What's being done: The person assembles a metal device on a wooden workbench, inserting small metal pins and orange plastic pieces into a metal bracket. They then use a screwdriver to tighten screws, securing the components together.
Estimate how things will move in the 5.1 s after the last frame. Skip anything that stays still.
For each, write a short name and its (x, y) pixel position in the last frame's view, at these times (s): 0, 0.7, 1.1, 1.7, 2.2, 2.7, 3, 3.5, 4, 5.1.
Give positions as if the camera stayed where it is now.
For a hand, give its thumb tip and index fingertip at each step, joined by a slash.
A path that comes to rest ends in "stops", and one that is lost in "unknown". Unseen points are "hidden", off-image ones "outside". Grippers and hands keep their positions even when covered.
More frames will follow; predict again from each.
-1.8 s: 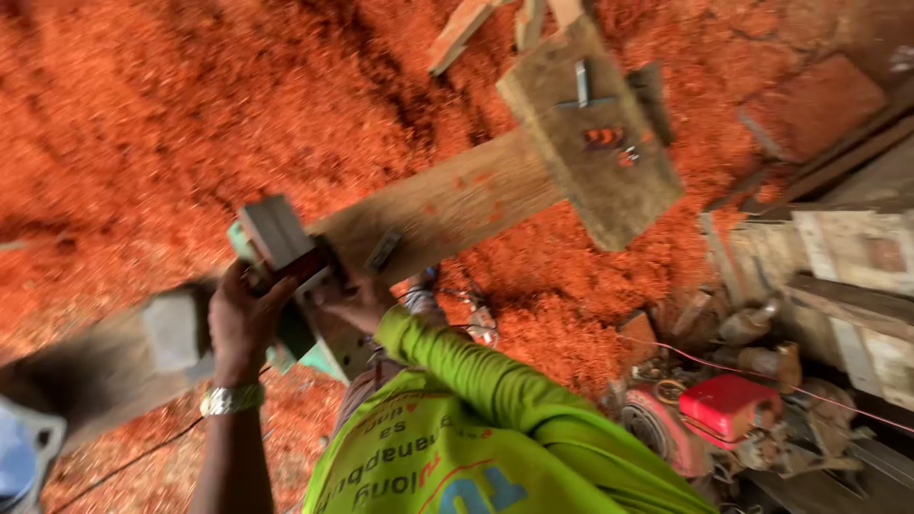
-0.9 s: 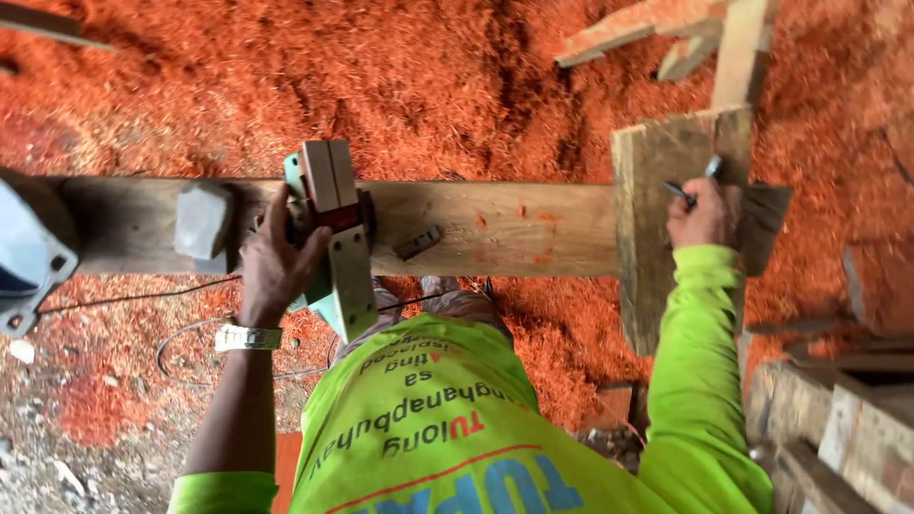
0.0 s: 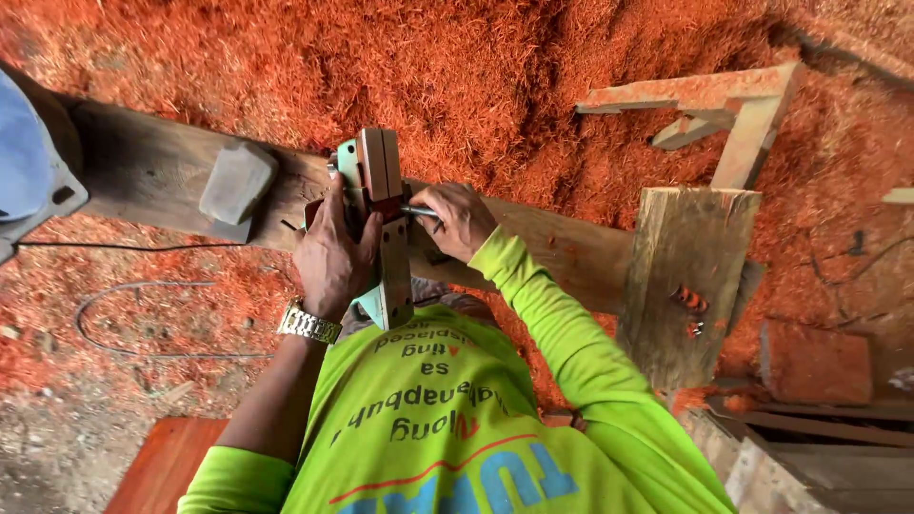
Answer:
metal T-handle socket wrench: (426, 213) (414, 209) (413, 201) (418, 211) (420, 205) (421, 211) (416, 207) (419, 204) (406, 206) (399, 216)
left hand: (376, 218)/(337, 178) (381, 226)/(342, 184) (381, 226)/(343, 184) (382, 224)/(344, 181) (386, 226)/(346, 182) (386, 227)/(349, 185) (387, 228)/(350, 184) (384, 226)/(351, 181) (382, 230)/(356, 185) (385, 232)/(361, 188)
right hand: (418, 214)/(417, 207) (414, 216)/(418, 216) (409, 215)/(415, 217) (408, 230)/(415, 222) (419, 223)/(419, 216) (416, 218)/(422, 219) (413, 221)/(416, 216) (411, 219)/(416, 213) (402, 220)/(403, 219) (393, 227)/(399, 223)

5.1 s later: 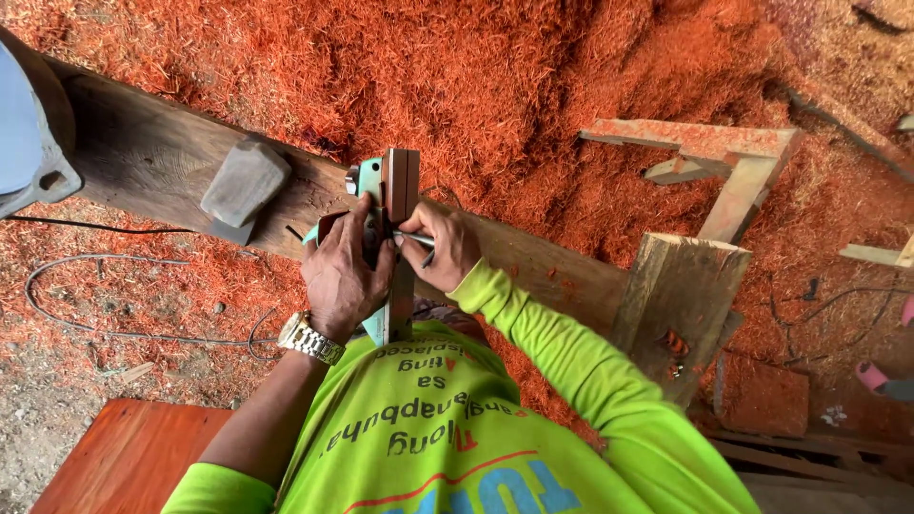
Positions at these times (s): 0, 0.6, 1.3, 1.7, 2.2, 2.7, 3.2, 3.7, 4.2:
metal T-handle socket wrench: (421, 241) (433, 240) (430, 243) (433, 250) (433, 247) (438, 246) (443, 241) stops
right hand: (398, 239)/(404, 234) (414, 230)/(418, 229) (411, 239)/(413, 233) (408, 236)/(409, 234) (404, 235)/(415, 234) (411, 233)/(419, 236) (423, 233)/(427, 228) stops

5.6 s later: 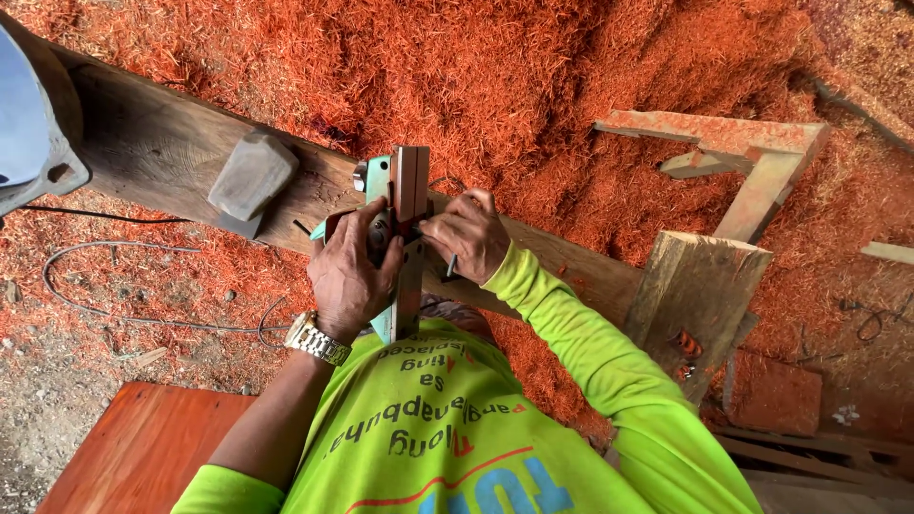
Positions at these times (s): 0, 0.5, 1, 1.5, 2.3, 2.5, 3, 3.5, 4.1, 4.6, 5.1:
green and silver electric planer: (401, 233) (401, 232) (402, 229) (408, 226) (402, 233) (415, 246) (415, 253) (417, 260) (417, 252) (407, 251) (402, 264)
metal T-handle socket wrench: (446, 248) (445, 249) (438, 240) (531, 231) (552, 285) (557, 304) stops
left hand: (399, 242)/(382, 202) (401, 243)/(383, 202) (402, 242)/(386, 200) (397, 230)/(379, 186) (387, 275)/(323, 219) (374, 284)/(344, 222) (361, 271)/(364, 211) (372, 285)/(376, 219) (358, 268)/(359, 214) (391, 240)/(397, 177) (396, 234)/(399, 184)
right hand: (424, 231)/(426, 229) (418, 230)/(430, 233) (418, 233)/(427, 233) (508, 222)/(514, 204) (521, 280)/(533, 261) (501, 280)/(506, 253) (460, 272)/(481, 239) (468, 273)/(483, 244) (474, 257)/(476, 245) (470, 237)/(471, 236) (511, 278)/(518, 269)

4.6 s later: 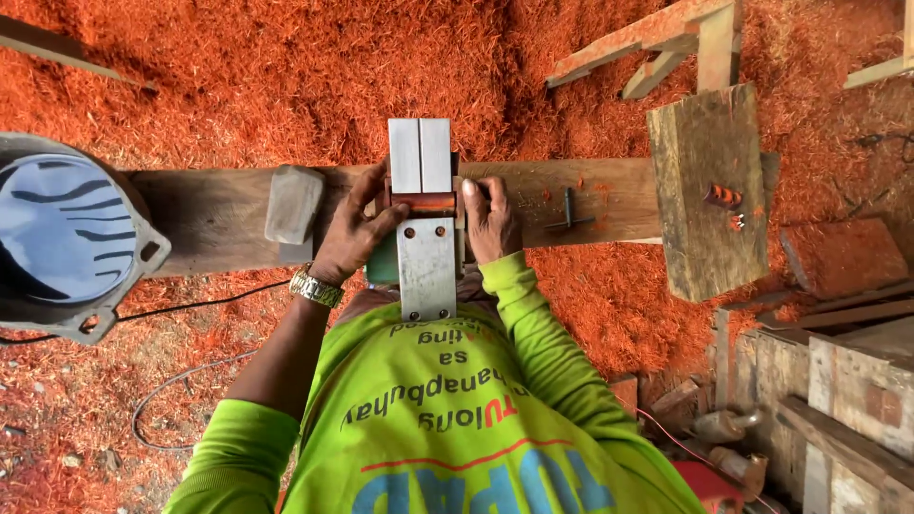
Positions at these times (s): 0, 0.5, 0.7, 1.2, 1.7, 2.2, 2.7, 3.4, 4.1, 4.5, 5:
green and silver electric planer: (423, 216) (422, 221) (430, 223) (434, 224) (429, 222) (440, 223) stops
slotted metal planer blade: (491, 211) (491, 211) (491, 211) (499, 219) (546, 219) (445, 222) (433, 223) (428, 218) (437, 213) (440, 210) (445, 197)
left hand: (406, 213)/(389, 162) (408, 203)/(392, 165) (419, 203)/(403, 165) (422, 203)/(405, 167) (398, 217)/(385, 190) (411, 249)/(405, 249) (414, 242)/(405, 242) (415, 244)/(403, 244) (417, 234)/(411, 233) (412, 233)/(413, 229) (404, 241)/(415, 226)
right hand: (469, 185)/(470, 192) (521, 226)/(524, 216) (489, 238)/(516, 209) (487, 239)/(506, 205) (574, 233)/(538, 212) (481, 236)/(462, 233) (458, 241)/(470, 238) (462, 251)/(467, 248) (469, 240)/(475, 237) (471, 239)/(475, 235) (474, 245)/(472, 228)

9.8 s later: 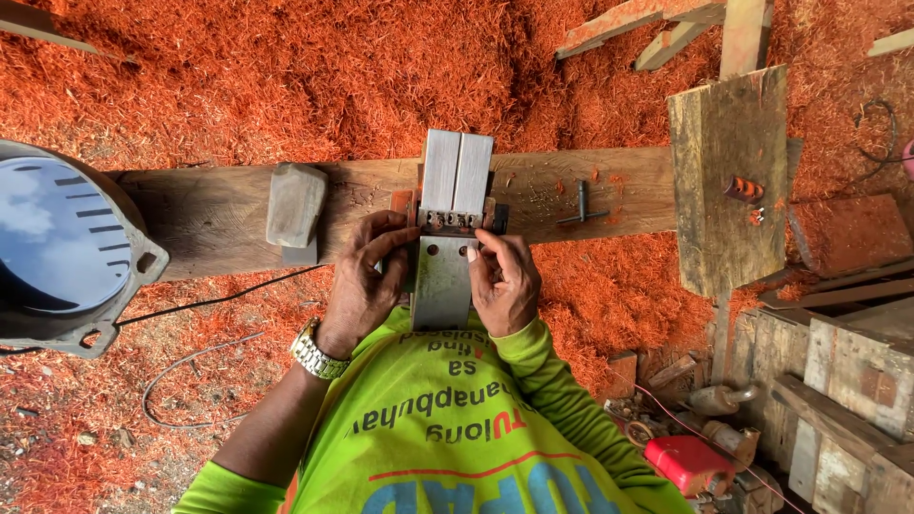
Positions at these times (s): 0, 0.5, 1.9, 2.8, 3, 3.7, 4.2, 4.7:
left hand: (402, 252)/(424, 230) (397, 258)/(420, 231) (399, 258)/(423, 230) (403, 259)/(425, 229) (402, 257)/(425, 229) (414, 221)/(402, 178) (423, 220)/(415, 183) (414, 221)/(419, 181)
right hand: (475, 252)/(476, 233) (477, 251)/(475, 235) (484, 252)/(475, 235) (484, 247)/(473, 234) (483, 247)/(474, 235) (473, 222)/(499, 191) (460, 225)/(485, 195) (690, 206)/(724, 204)

